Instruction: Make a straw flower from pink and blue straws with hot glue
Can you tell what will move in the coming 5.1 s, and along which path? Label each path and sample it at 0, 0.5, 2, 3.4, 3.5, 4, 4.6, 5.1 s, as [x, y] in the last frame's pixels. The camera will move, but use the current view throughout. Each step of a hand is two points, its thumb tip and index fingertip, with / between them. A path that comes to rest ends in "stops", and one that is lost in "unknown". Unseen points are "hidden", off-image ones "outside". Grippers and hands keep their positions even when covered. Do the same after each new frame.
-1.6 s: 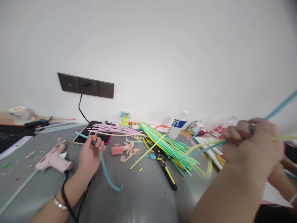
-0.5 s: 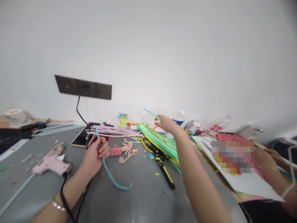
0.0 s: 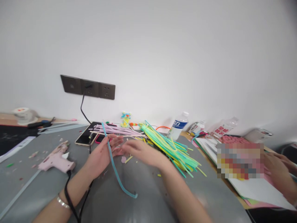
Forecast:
light blue fuzzy straw: [113, 165] [132, 136] [140, 134] [136, 131] [132, 130] [149, 136] [147, 130] [148, 134]
left hand: [110, 136]/[114, 138] [113, 139]/[117, 137] [123, 149]/[119, 151] [129, 164]/[126, 168] [130, 164]/[126, 168] [118, 143]/[117, 145] [125, 149]/[122, 155] [123, 145]/[123, 150]
right hand: [123, 145]/[121, 150] [140, 135]/[134, 134] [136, 135]/[133, 145] [129, 142]/[128, 152] [128, 142]/[128, 152] [133, 139]/[127, 144] [135, 138]/[131, 146] [135, 136]/[131, 141]

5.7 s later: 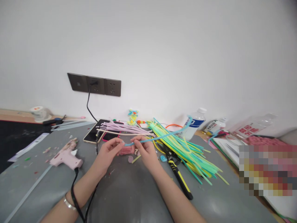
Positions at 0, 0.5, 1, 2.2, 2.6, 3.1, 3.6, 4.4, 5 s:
light blue fuzzy straw: [160, 137] [144, 129] [155, 133] [155, 134] [154, 130] [161, 136] [155, 137] [152, 129] [154, 129]
left hand: [126, 143]/[124, 146] [133, 153]/[130, 159] [125, 142]/[122, 145] [123, 141]/[121, 143] [131, 150]/[128, 156] [127, 143]/[128, 142] [127, 144]/[126, 148] [130, 146]/[131, 147] [130, 148]/[125, 155]
right hand: [135, 140]/[131, 142] [139, 136]/[137, 140] [139, 137]/[135, 142] [137, 138]/[135, 145] [143, 135]/[139, 148] [144, 133]/[141, 142] [137, 138]/[135, 142] [146, 134]/[142, 138] [143, 136]/[140, 140]

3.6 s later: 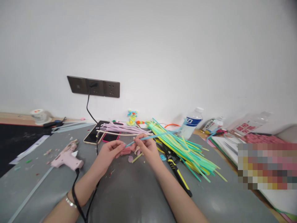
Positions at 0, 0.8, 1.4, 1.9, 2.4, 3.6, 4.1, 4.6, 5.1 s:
light blue fuzzy straw: [154, 136] [151, 129] [152, 129] [150, 129] [151, 133] [151, 134] [147, 131] [153, 131] [148, 133]
left hand: [127, 144]/[126, 148] [129, 146]/[131, 147] [130, 148]/[125, 155] [133, 150]/[131, 154] [128, 145]/[126, 151] [126, 143]/[124, 146] [136, 157]/[132, 163] [132, 150]/[132, 152] [128, 145]/[127, 148]
right hand: [136, 138]/[135, 142] [145, 134]/[141, 138] [142, 136]/[139, 140] [141, 135]/[138, 139] [141, 136]/[136, 144] [141, 136]/[138, 142] [141, 136]/[138, 143] [147, 132]/[143, 139] [135, 140]/[134, 140]

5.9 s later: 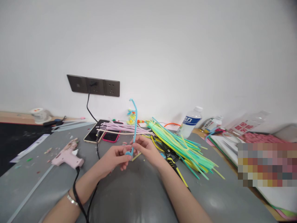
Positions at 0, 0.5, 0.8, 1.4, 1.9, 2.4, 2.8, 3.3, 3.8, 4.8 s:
light blue fuzzy straw: [135, 129] [121, 137] [135, 135] [145, 134] [131, 130] [136, 132] [149, 137] [145, 133] [138, 132] [133, 135]
left hand: [135, 157]/[125, 161] [136, 170]/[131, 171] [135, 162]/[127, 165] [129, 145]/[128, 148] [133, 150]/[131, 154] [134, 151]/[131, 157] [132, 149]/[130, 150] [129, 145]/[129, 149] [131, 154]/[130, 158] [132, 158]/[128, 164]
right hand: [132, 144]/[132, 145] [129, 158]/[131, 159] [130, 159]/[130, 160] [128, 144]/[129, 147] [131, 146]/[132, 147] [130, 151]/[130, 150] [129, 147]/[131, 148] [131, 142]/[130, 144] [129, 151]/[131, 152] [130, 150]/[131, 152]

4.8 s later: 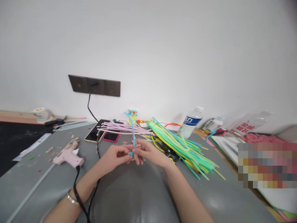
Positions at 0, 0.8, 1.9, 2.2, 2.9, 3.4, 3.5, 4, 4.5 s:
light blue fuzzy straw: [134, 135] [147, 139] [146, 139] [142, 136] [139, 140] [143, 142] [141, 138] [136, 139] [139, 138]
left hand: [132, 157]/[128, 163] [129, 146]/[126, 153] [130, 148]/[128, 155] [130, 148]/[128, 153] [132, 153]/[130, 157] [127, 144]/[126, 144] [126, 144]/[126, 143] [129, 152]/[130, 150] [131, 149]/[131, 146]
right hand: [131, 150]/[132, 152] [129, 143]/[131, 146] [128, 143]/[130, 148] [128, 145]/[133, 148] [129, 149]/[131, 151] [128, 146]/[130, 146] [129, 145]/[129, 145] [129, 150]/[133, 153] [129, 144]/[132, 148]

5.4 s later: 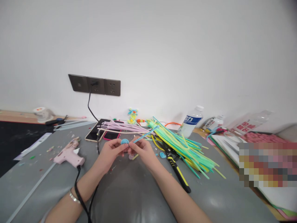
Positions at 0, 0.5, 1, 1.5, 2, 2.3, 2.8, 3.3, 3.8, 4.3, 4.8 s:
light blue fuzzy straw: [140, 138] [137, 135] [137, 138] [137, 141] [138, 137] [135, 137] [132, 141] [123, 151] [139, 133] [134, 136] [133, 138]
left hand: [130, 144]/[128, 148] [131, 147]/[131, 144] [130, 146]/[129, 149] [125, 140]/[122, 145] [128, 144]/[124, 152] [128, 143]/[125, 151] [134, 160]/[129, 166] [136, 169]/[131, 176] [132, 147]/[131, 149] [129, 143]/[127, 148] [133, 150]/[130, 155]
right hand: [129, 143]/[130, 146] [131, 142]/[134, 146] [132, 142]/[134, 148] [130, 150]/[126, 151] [133, 145]/[134, 146] [128, 150]/[129, 148] [132, 160]/[133, 158] [134, 168]/[135, 168] [134, 139]/[138, 144] [128, 143]/[132, 147] [131, 148]/[135, 148]

